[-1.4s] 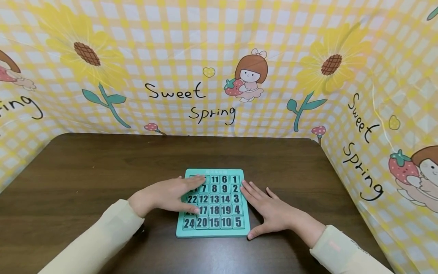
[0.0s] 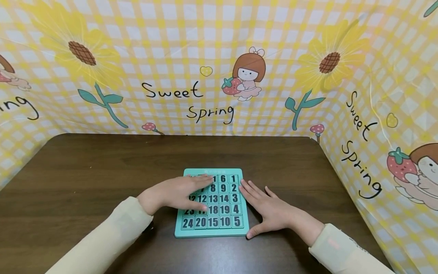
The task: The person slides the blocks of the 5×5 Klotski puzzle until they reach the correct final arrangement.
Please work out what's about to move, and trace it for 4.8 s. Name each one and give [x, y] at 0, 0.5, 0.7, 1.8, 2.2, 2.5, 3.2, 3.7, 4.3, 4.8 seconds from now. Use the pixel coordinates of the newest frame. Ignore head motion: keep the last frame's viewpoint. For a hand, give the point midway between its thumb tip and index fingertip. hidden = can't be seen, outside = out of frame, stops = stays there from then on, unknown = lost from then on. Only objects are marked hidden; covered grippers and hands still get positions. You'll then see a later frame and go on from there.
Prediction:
teal number tile 11: [213, 179] [203, 179] stops
teal number tile 6: [223, 179] [223, 179] [223, 179] [214, 179] hidden hidden hidden [212, 179] stops
teal number tile 1: [233, 179] [233, 179] [233, 179] [233, 179] [233, 179] [233, 179] [224, 179] stops
teal number tile 2: [234, 188] [234, 188] [234, 188] [234, 188] [234, 188] [234, 188] [234, 188] [234, 188] [234, 187] [233, 179]
left hand: [204, 192] [193, 191] [197, 192] [213, 192] [212, 191] [221, 190] [221, 192] [216, 199] [224, 202] [224, 193]

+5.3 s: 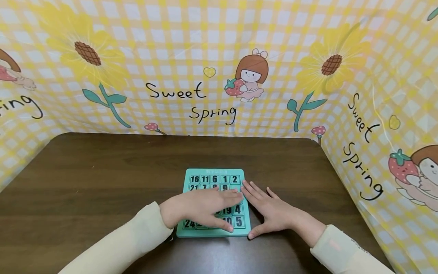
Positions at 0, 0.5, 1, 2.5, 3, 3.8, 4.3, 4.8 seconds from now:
teal number tile 3: [236, 198] [236, 195] [236, 189] stops
teal number tile 4: [237, 209] [237, 209] [237, 209] [236, 198] stops
teal number tile 5: [239, 221] [239, 221] [239, 221] [239, 221] [239, 221] [238, 215] [237, 209] [237, 209]
left hand: [231, 210] [228, 208] [224, 198] [231, 208] [228, 212] [229, 229] [228, 218] [218, 231]

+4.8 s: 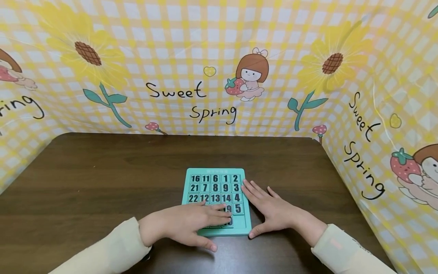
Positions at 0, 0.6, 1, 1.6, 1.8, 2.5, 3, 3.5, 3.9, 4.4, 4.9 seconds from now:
teal number tile 10: [227, 221] [237, 221] stops
teal number tile 15: hidden hidden hidden [215, 221] [216, 221] [227, 222] stops
teal number tile 20: hidden hidden hidden hidden hidden hidden [204, 222] [208, 222] [215, 222] stops
left hand: [218, 230] [227, 234] [225, 231] [208, 231] [209, 233] [214, 235] [198, 232] [202, 234] [211, 235] [191, 228] [187, 233]

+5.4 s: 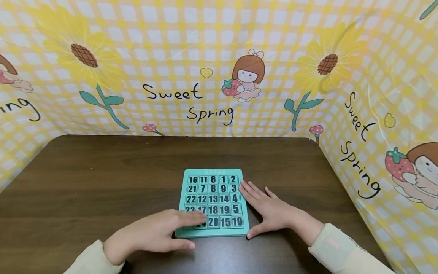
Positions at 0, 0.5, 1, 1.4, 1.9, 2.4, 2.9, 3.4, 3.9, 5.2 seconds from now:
teal number tile 23: [190, 210] [190, 211] [188, 223] stops
teal number tile 22: [191, 199] [191, 199] [191, 199] [191, 199] [191, 199] [190, 208] stops
teal number tile 21: [192, 189] [192, 189] [192, 189] [192, 189] [192, 189] [192, 189] [192, 189] [192, 189] [191, 197] [191, 199]
left hand: [195, 230] [185, 224] [184, 232] [182, 220] [181, 217] [180, 226] [180, 219] [182, 210] [181, 215] [183, 204]

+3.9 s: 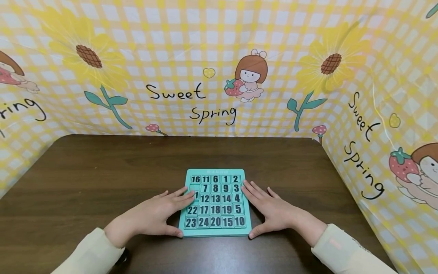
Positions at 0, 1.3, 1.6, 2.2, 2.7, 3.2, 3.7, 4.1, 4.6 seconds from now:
teal number tile 16: [196, 180] [196, 180] [195, 187] hidden hidden [195, 189] [195, 189] hidden hidden
teal number tile 11: [206, 180] [206, 180] [206, 180] [206, 180] [205, 179] [196, 179] [196, 180] hidden hidden
left hand: [183, 215] [186, 203] [185, 207] [192, 201] [201, 197] [192, 195] [192, 193] [208, 194] unknown

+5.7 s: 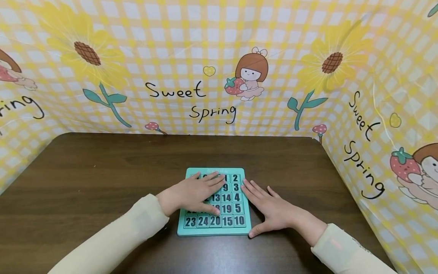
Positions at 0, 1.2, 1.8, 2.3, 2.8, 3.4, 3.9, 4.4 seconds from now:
teal number tile 1: [224, 178] hidden hidden [215, 178] stops
teal number tile 2: [235, 178] [235, 178] [230, 178] [225, 178] stops
teal number tile 3: [236, 187] [236, 187] [236, 187] [236, 187] [236, 185] [235, 179] stops

